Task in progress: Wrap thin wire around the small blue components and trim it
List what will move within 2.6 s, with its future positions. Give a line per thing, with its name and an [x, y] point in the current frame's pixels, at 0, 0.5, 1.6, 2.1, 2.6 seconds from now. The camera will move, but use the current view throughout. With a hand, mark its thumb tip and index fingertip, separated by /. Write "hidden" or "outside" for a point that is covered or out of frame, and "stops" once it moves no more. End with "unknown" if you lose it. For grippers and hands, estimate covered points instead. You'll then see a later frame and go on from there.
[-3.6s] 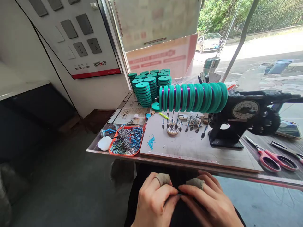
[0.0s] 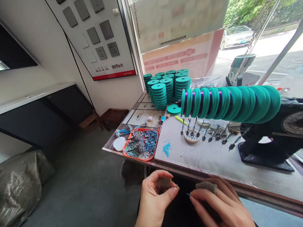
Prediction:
small blue component: [188, 195] [187, 194] hidden hidden [187, 180]
bunch of black wire-mounted beads: [138, 145] [138, 145] [138, 145] [136, 135] [137, 134]
left hand: [182, 190]/[172, 177] [180, 191]/[173, 179] [133, 152]/[135, 148] [133, 138]/[134, 139] [136, 139]/[137, 138]

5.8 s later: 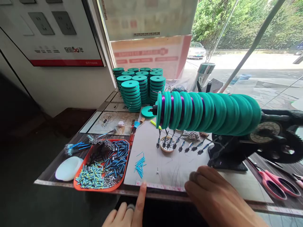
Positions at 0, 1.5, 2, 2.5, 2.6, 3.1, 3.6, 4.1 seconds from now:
right hand: [198, 189]/[194, 201] [209, 224]/outside [216, 219]/outside outside outside outside/[184, 222] outside outside

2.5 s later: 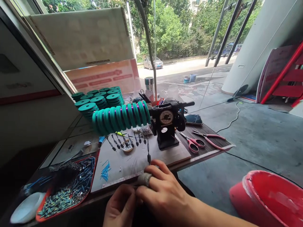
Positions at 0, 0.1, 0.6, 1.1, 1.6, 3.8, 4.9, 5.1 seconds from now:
small blue component: hidden hidden hidden hidden hidden [166, 198] [150, 216] [151, 215]
thin pink wire: hidden hidden hidden hidden hidden hidden [156, 186] [165, 190]
left hand: [140, 192]/[136, 197] [138, 195]/[136, 198] [131, 203]/[128, 185] [135, 204]/[142, 204] [134, 205]/[139, 211] [169, 197]/[167, 205] [152, 212]/[150, 221] [151, 214]/[149, 221]
right hand: [141, 193]/[141, 196] [147, 195]/[140, 196] [135, 203]/[136, 200] [136, 199]/[139, 206] [136, 202]/[140, 206] [200, 215]/[198, 222] outside outside

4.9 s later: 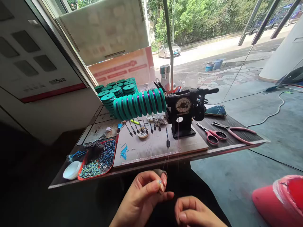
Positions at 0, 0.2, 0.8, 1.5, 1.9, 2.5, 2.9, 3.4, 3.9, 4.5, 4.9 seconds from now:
small blue component: [160, 185] [162, 185] [144, 174] [140, 170] [143, 172] [147, 170] [143, 177] hidden hidden hidden hidden
thin pink wire: [167, 165] [175, 170] [153, 158] [178, 170] [179, 170] [181, 169] [148, 171] [150, 164] [158, 168] stops
left hand: [163, 183]/[160, 189] [162, 184]/[160, 189] [145, 174]/[144, 181] [140, 170]/[139, 176] [144, 171]/[142, 177] [147, 170]/[145, 172] [143, 173]/[142, 174] [151, 176]/[153, 182] [153, 181]/[154, 185] [153, 184]/[155, 186] [152, 184]/[155, 187]
right hand: [178, 217]/[179, 222] [174, 219]/[173, 223] [175, 198]/[173, 208] [180, 197]/[180, 210] [180, 199]/[182, 212] [180, 196]/[185, 212] [152, 173]/[153, 181] [149, 168]/[149, 172] [152, 179]/[155, 185] stops

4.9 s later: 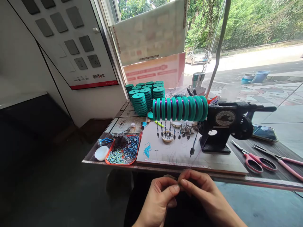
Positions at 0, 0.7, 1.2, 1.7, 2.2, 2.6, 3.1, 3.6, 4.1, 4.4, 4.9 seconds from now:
small blue component: hidden [180, 184] [182, 185] hidden hidden hidden [180, 183] [187, 191] [187, 192] [183, 188] hidden
thin pink wire: [187, 172] [185, 172] [185, 171] [188, 165] [186, 167] [184, 169] [181, 171] [190, 176] [196, 171] [192, 170] [194, 167]
left hand: [182, 185]/[182, 189] [182, 183]/[184, 187] [184, 185]/[186, 191] [182, 184]/[185, 193] [170, 173]/[175, 175] [170, 176]/[176, 173] [180, 184]/[181, 187] [185, 192]/[181, 188] [187, 192]/[187, 198] [182, 187]/[184, 194] [165, 178]/[170, 176]
right hand: [181, 180]/[182, 188] [187, 179]/[183, 176] [185, 184]/[180, 177] [186, 188]/[180, 194] [169, 166]/[171, 172] [172, 164]/[171, 171] [187, 171]/[180, 173] [192, 195]/[188, 198] [190, 212]/[196, 220] [185, 208]/outside [158, 167]/[162, 169]

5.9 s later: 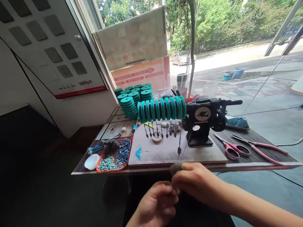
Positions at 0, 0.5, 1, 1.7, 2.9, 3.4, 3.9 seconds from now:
small blue component: hidden hidden [179, 191] hidden hidden hidden [158, 182]
thin pink wire: [182, 158] [182, 160] [182, 173] hidden hidden [163, 171] [155, 176]
left hand: [173, 190]/[171, 188] [176, 191]/[173, 188] [177, 194]/[174, 192] [154, 184]/[159, 178] [156, 180]/[158, 183] [159, 183]/[161, 186] [156, 181]/[156, 184]
right hand: [174, 183]/[174, 193] [177, 183]/[181, 193] [186, 201]/[181, 205] [143, 170]/[145, 173] [144, 169]/[142, 172] [162, 206]/[166, 216] [149, 173]/[148, 179]

